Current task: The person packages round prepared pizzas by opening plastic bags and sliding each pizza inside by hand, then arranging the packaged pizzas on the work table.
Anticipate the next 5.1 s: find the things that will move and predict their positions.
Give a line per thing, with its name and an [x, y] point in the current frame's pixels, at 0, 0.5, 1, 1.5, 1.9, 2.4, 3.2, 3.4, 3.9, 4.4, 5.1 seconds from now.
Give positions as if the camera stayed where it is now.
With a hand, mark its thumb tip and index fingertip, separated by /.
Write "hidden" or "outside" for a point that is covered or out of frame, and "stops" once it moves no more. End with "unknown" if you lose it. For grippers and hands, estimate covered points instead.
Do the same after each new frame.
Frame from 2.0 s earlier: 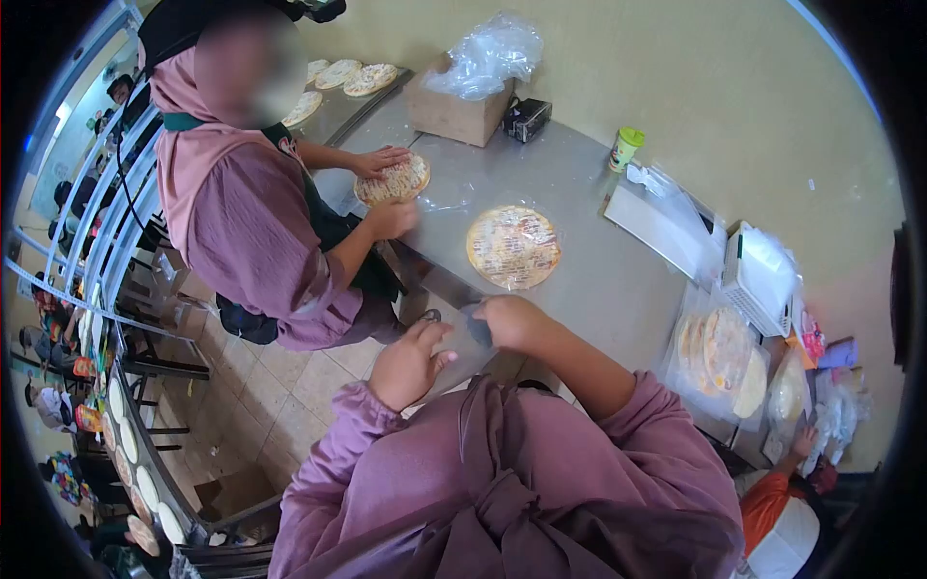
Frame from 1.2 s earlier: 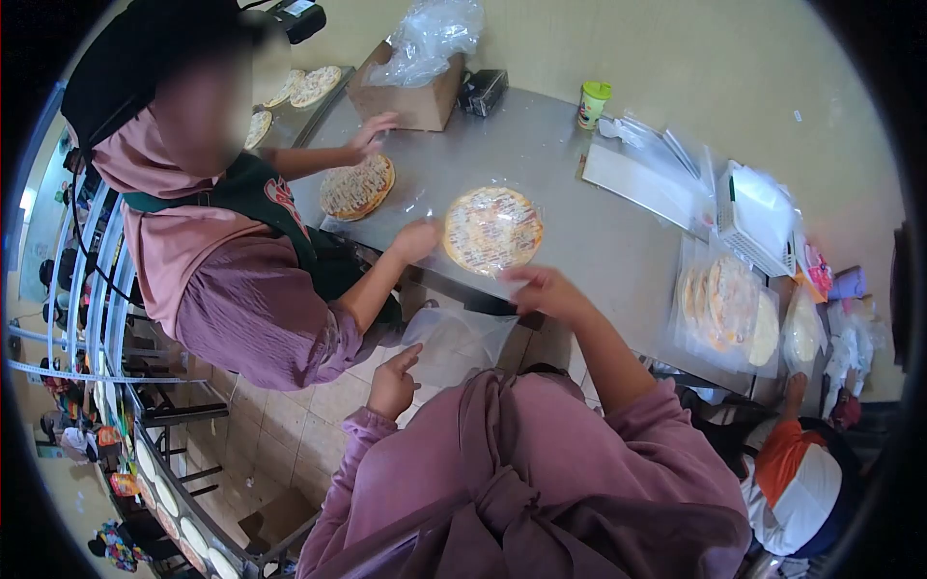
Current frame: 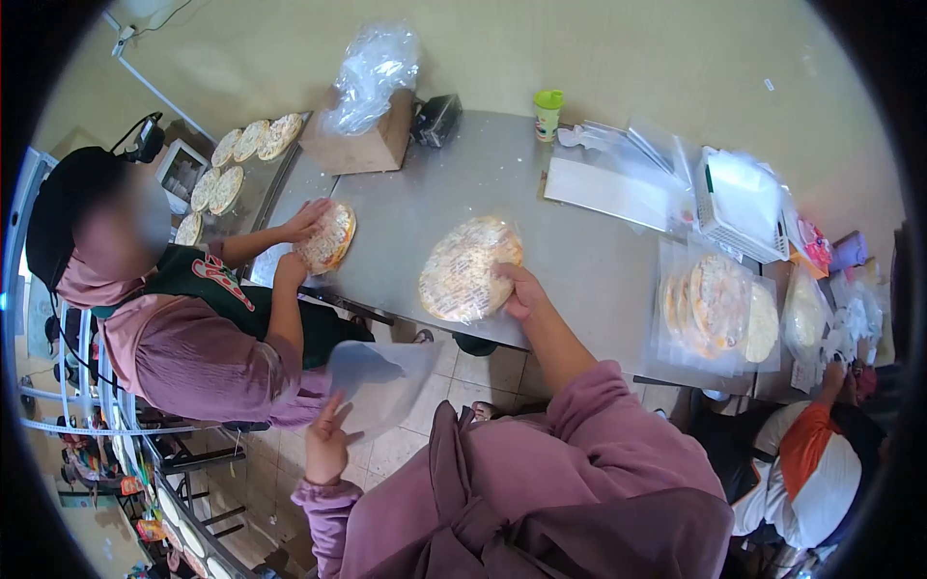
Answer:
film-wrapped pizza: [471, 269] [521, 285] [577, 304] [629, 322] [633, 341] [614, 342] [618, 296] [611, 296] [579, 302] [670, 288] [735, 294]
clear plastic bag: [380, 385] [479, 266] [593, 258] [584, 265] [596, 280] [596, 281] [590, 282] [593, 285] [583, 294] [665, 286] [731, 306]
left hand: [344, 438]/[342, 393] [435, 346]/[423, 273] [579, 271]/[596, 234] [578, 320]/[609, 293] [566, 305]/[591, 262] [566, 310]/[603, 284] [584, 337]/[579, 336] [590, 347]/[580, 349] [582, 359]/[575, 359] [639, 383]/[632, 380] [689, 340]/[681, 341]

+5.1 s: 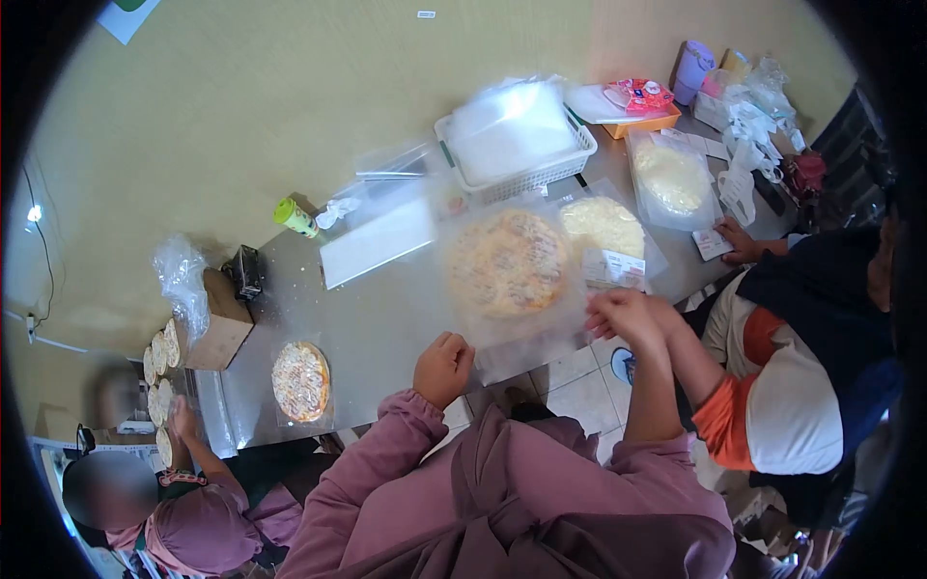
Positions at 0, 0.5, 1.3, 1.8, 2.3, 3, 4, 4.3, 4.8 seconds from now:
film-wrapped pizza: [507, 262] [499, 265] [480, 282] stops
clear plastic bag: [510, 278] [504, 285] [472, 294] stops
crumpled white tissue: [335, 211] [335, 211] [335, 211] [335, 211] [345, 207] [311, 348] [391, 336] [382, 328] [335, 198]
left hand: [471, 349]/[463, 355] [463, 357]/[459, 357] [416, 355]/[419, 349] [339, 439]/[343, 434] [295, 423]/[300, 418] [276, 364]/[274, 353] [332, 434]/[328, 441] [308, 442]/[303, 425] [296, 445]/[292, 433]
right hand: [588, 300]/[587, 314] [523, 258]/[555, 226] [515, 245]/[538, 203] [362, 276]/[356, 255] [324, 238]/[324, 227] [272, 376]/[266, 372] [341, 416]/[334, 409] [343, 367]/[334, 364] [350, 199]/[336, 174]

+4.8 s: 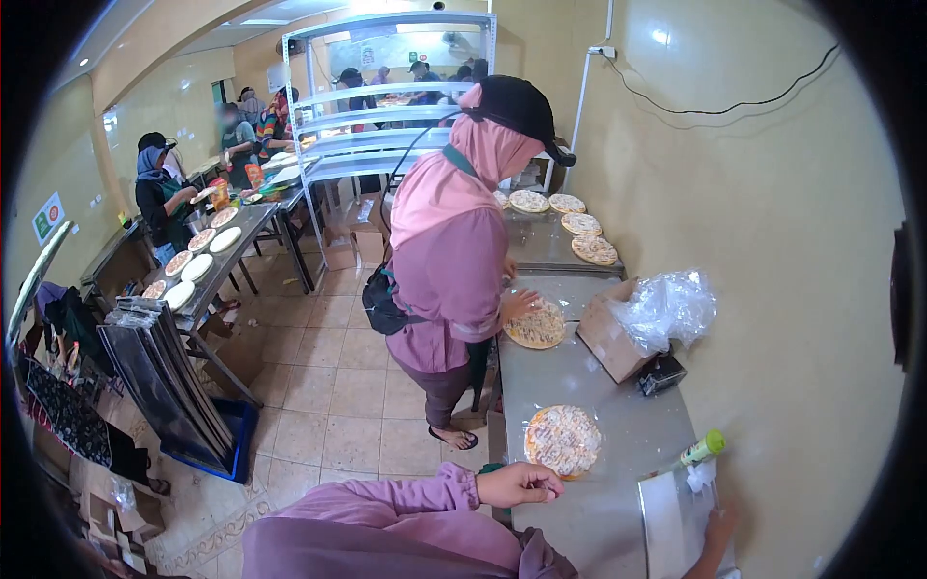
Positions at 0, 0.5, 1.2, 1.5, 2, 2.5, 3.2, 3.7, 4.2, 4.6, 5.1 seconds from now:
clear plastic bag: hidden hidden hidden hidden outside outside outside outside outside [399, 506] [364, 455]
film-wrapped pizza: [535, 323] [535, 323] [535, 323] [535, 323] [535, 323] [535, 323] [535, 323] [535, 323] [535, 323] [535, 323] [548, 461]
left hand: [551, 499]/[561, 493] [563, 524]/[572, 520] [564, 567]/[574, 564] [560, 577]/[569, 574] [561, 569]/[589, 542] outside outside outside [387, 555]/[426, 559] [335, 500]/[368, 492] [319, 434]/[349, 431]
right hand: [712, 518]/[733, 501] outside outside outside outside outside outside outside outside [522, 524]/[526, 516] [547, 477]/[550, 479]

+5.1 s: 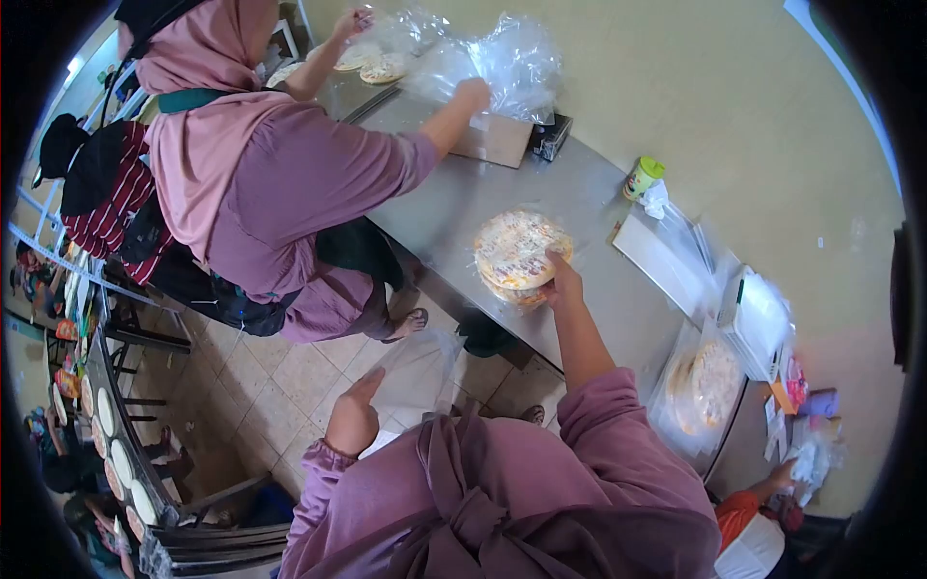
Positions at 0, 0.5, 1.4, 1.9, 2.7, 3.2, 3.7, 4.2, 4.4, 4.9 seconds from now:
clear plastic bag: [417, 376] [402, 367] [535, 281] [622, 288] [640, 318] [640, 329] [628, 343] [674, 340] [738, 363] [733, 421]
film-wrapped pizza: [521, 249] [563, 282] hidden hidden hidden [651, 360] [619, 358] [662, 337] [744, 361] [737, 418]
left hand: [364, 409]/[382, 373] [346, 396]/[365, 364] [456, 343]/[486, 269] [601, 284]/[625, 252] [609, 332]/[640, 322] [613, 362]/[609, 358] [612, 397]/[604, 394] [648, 426]/[649, 421] [681, 433]/[684, 428] [648, 423]/[647, 419]
right hand: [547, 253]/[546, 255] [604, 292]/[591, 279] unknown

